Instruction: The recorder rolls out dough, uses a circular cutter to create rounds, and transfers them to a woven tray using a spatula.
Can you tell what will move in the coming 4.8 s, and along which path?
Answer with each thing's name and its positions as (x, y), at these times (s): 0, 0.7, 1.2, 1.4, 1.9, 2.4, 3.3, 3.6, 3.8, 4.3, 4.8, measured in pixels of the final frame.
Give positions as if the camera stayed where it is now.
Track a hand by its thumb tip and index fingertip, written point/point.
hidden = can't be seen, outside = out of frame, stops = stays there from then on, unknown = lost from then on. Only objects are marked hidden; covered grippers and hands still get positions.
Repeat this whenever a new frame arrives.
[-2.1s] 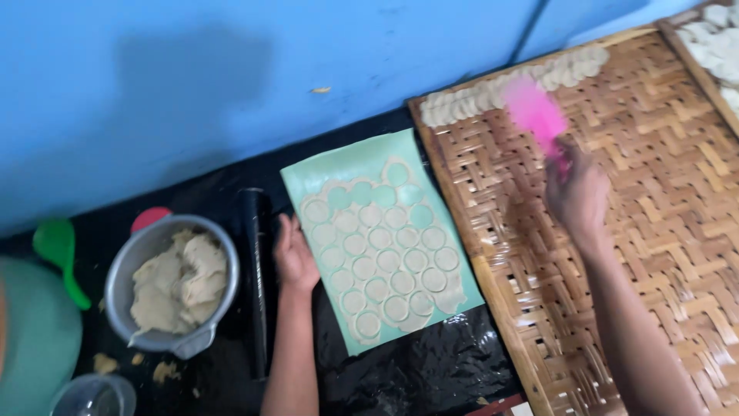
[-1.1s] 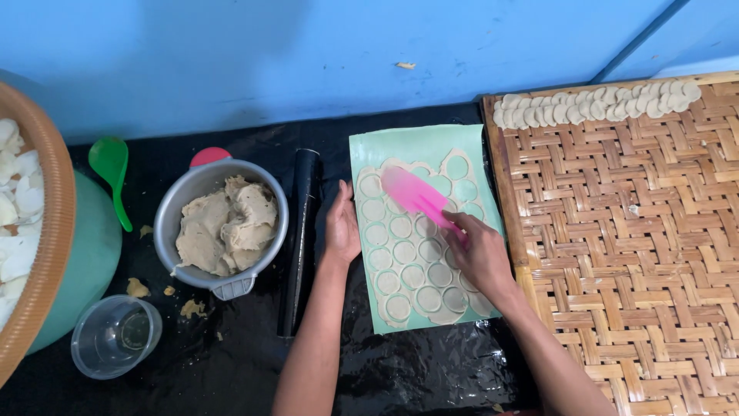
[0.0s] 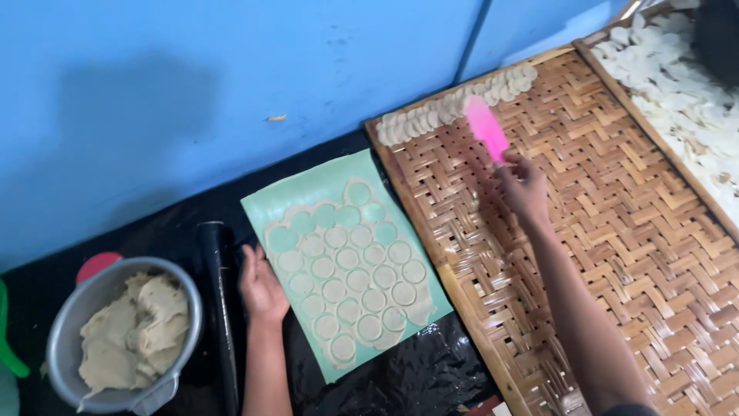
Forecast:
pink spatula: (488, 132) (549, 100) (560, 95) (470, 137) (397, 237) (397, 241) (413, 155) (419, 159) (419, 157) (367, 233) (362, 229)
dough round: (471, 104) (528, 76) (522, 75) stops
dough round: (361, 236) (361, 236) (361, 236) (361, 236) (361, 236) (361, 236) (386, 135) (377, 143) stops
right hand: (498, 166)/(500, 156) (553, 125)/(560, 121) (563, 139)/(570, 113) (490, 170)/(492, 153) (429, 264)/(425, 244) (426, 265)/(427, 248) (433, 185)/(436, 174) (436, 184)/(441, 172) (439, 187)/(439, 170) (398, 261)/(394, 241) (395, 256)/(389, 236)

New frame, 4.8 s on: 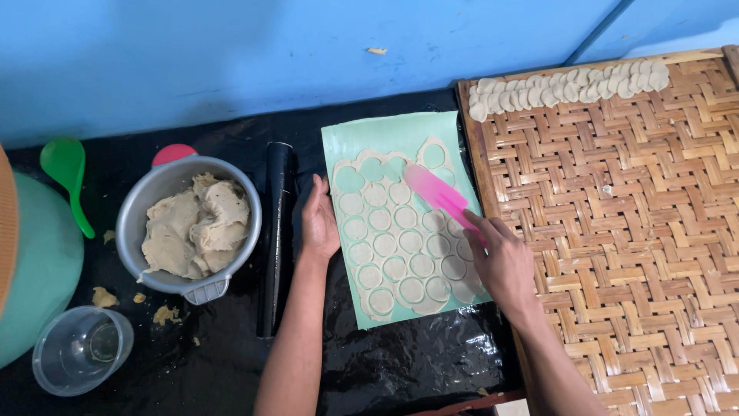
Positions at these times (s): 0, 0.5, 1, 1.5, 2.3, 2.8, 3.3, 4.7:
pink spatula: (440, 196) (446, 195) (446, 218) (456, 209) (445, 211) (440, 203) (519, 143) (422, 218)
dough round: (400, 193) (400, 193) (400, 193) (400, 193) (400, 193) (401, 182) (498, 116) (491, 118)
right hand: (467, 232)/(466, 211) (469, 233)/(469, 213) (475, 261)/(474, 240) (479, 249)/(482, 230) (470, 244)/(472, 227) (469, 242)/(464, 234) (529, 183)/(534, 174) (453, 255)/(452, 233)

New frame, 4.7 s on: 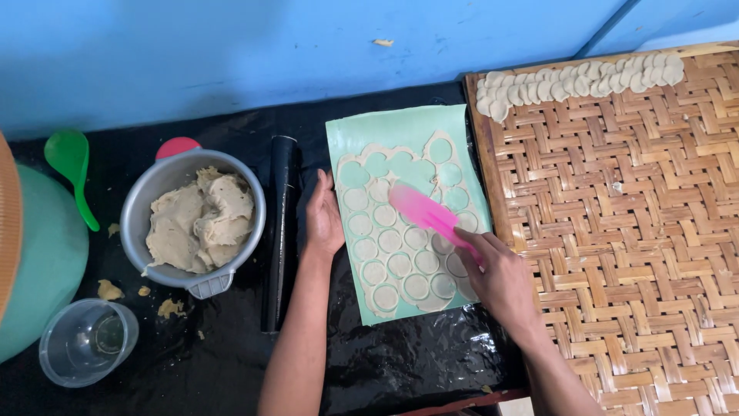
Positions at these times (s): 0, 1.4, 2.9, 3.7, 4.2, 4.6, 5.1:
pink spatula: (427, 214) (429, 197) (457, 190) (538, 128) (558, 133) (421, 209) (403, 208)
dough round: (380, 191) (380, 191) (422, 165) (517, 101) (511, 112) stops
right hand: (459, 251)/(458, 230) (455, 236)/(456, 215) (488, 229)/(477, 219) (549, 169)/(551, 159) (570, 176)/(579, 160) (452, 245)/(453, 224) (435, 237)/(434, 216)

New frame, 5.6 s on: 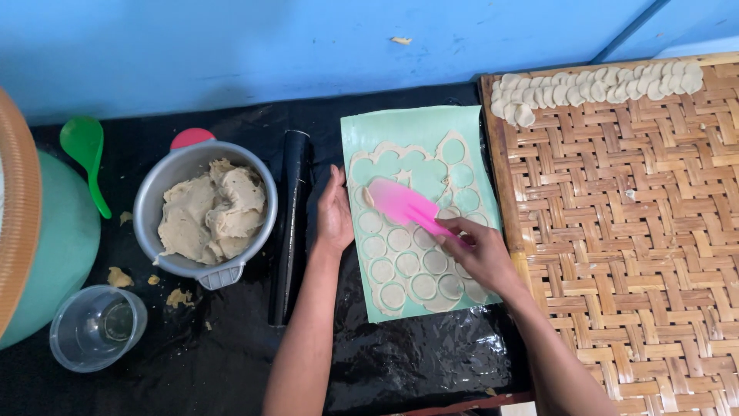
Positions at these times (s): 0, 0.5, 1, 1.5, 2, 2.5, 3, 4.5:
pink spatula: (408, 208) (441, 187) (567, 134) (574, 139) (521, 181) (525, 242) (518, 243) (575, 148)
dough round: (373, 194) (411, 165) (550, 105) (537, 113) stops
dough round: (476, 224) (476, 224) (476, 224) (476, 224) (476, 224) (476, 224) (476, 224) (559, 119)
left hand: (331, 168)/(364, 159) (331, 166)/(363, 157) (332, 165)/(366, 159) (333, 166)/(367, 157) (334, 167)/(367, 159) (333, 166)/(366, 156) (332, 166)/(366, 158) (333, 150)/(366, 143)
right hand: (441, 239)/(441, 221) (472, 235)/(463, 222) (572, 175)/(579, 165) (579, 178)/(587, 167) (547, 223)/(552, 206) (545, 283)/(552, 263) (540, 280)/(548, 263) (579, 187)/(586, 179)

